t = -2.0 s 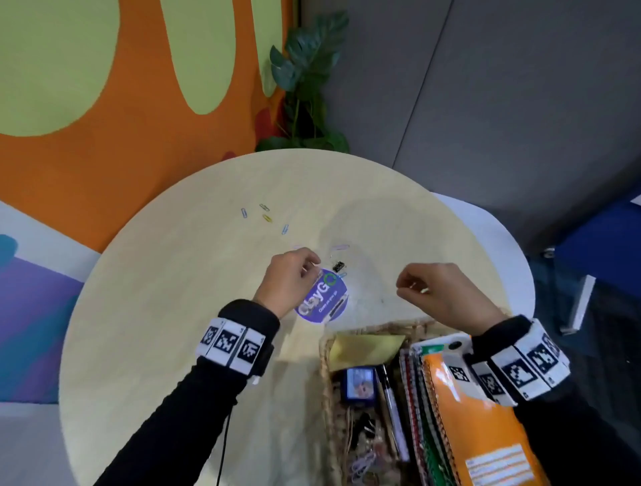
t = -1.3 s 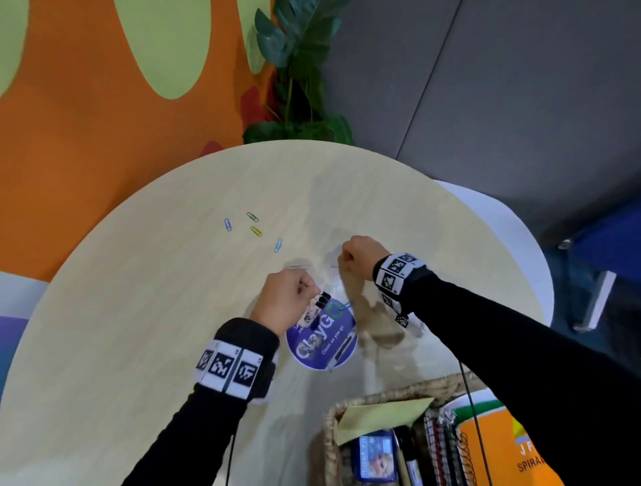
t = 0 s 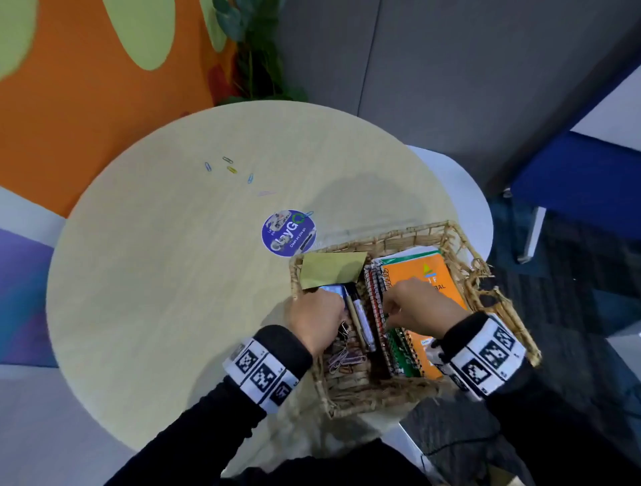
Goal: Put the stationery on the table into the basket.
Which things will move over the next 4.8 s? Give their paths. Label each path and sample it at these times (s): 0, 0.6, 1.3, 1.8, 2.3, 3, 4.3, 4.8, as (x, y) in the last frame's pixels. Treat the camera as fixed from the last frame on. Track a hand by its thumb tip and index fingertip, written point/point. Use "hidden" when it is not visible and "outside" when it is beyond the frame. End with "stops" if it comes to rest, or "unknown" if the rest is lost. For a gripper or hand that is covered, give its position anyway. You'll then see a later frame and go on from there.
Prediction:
yellow paper clip: (231, 169) (231, 169) (231, 169) (231, 169) (231, 169) (231, 169) (231, 169) (251, 171)
left hand: (328, 314)/(332, 322) (303, 248)/(306, 250) (257, 191)/(257, 191) (266, 188)/(260, 189) (270, 186)/(269, 185) (326, 351)/(332, 361) (194, 168)/(198, 167) (203, 163)/(203, 173)
right hand: (386, 320)/(393, 318) (375, 287)/(375, 289) (299, 205)/(305, 202) (304, 193)/(308, 193) (357, 325)/(356, 331) (361, 316)/(364, 319) (241, 168)/(243, 166) (236, 165)/(238, 167)

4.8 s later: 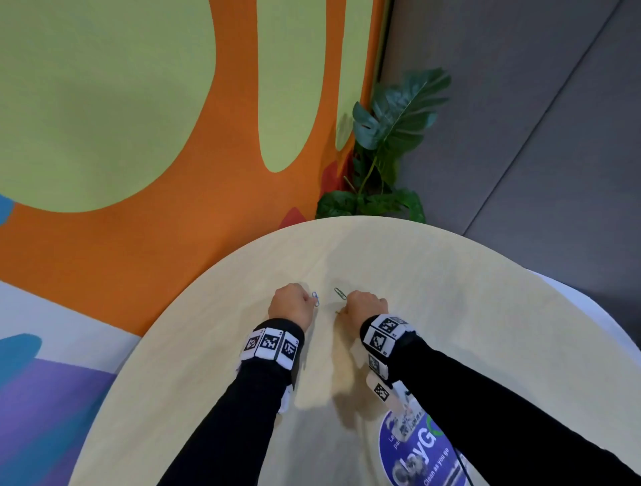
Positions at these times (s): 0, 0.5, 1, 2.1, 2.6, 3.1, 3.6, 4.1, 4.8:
yellow paper clip: (387, 350) (474, 430) hidden hidden hidden hidden hidden hidden hidden
light blue paper clip: (368, 329) (368, 329) (368, 329) (368, 329) (368, 329) (409, 358) (475, 403) hidden hidden
dark green paper clip: (340, 294) (340, 294) (340, 294) (340, 294) (340, 294) (341, 292) (352, 293) (368, 294) hidden
left hand: (312, 298)/(309, 307) (319, 298)/(303, 309) outside outside (329, 310)/(330, 303) (335, 291)/(339, 285) (330, 296)/(333, 294) (380, 302)/(381, 306) outside
right hand: (351, 306)/(351, 306) (484, 435)/(486, 439) outside outside (392, 333)/(385, 326) (375, 337)/(374, 335) (487, 404)/(493, 410) outside outside

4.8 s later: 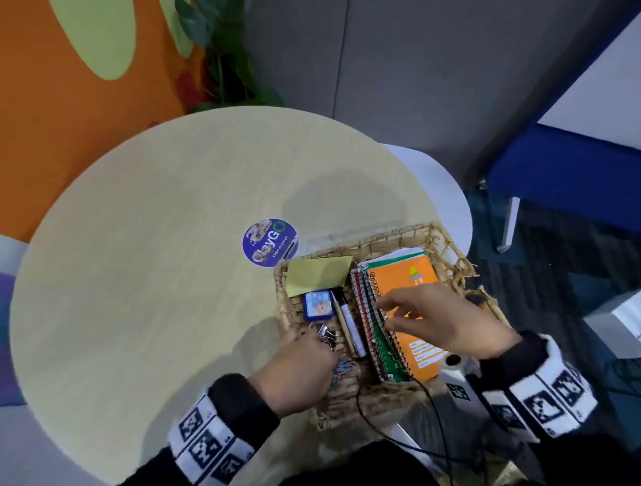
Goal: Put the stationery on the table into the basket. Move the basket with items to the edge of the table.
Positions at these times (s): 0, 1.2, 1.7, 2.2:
woven basket: (386, 321) (392, 322) (331, 286) (151, 222)
left hand: (320, 363)/(323, 368) (321, 369)/(301, 352) (232, 356)/(210, 326) (67, 307)/(43, 293)
right hand: (383, 323)/(370, 307) (494, 346)/(491, 352) (437, 295)/(433, 298) (258, 184)/(257, 187)

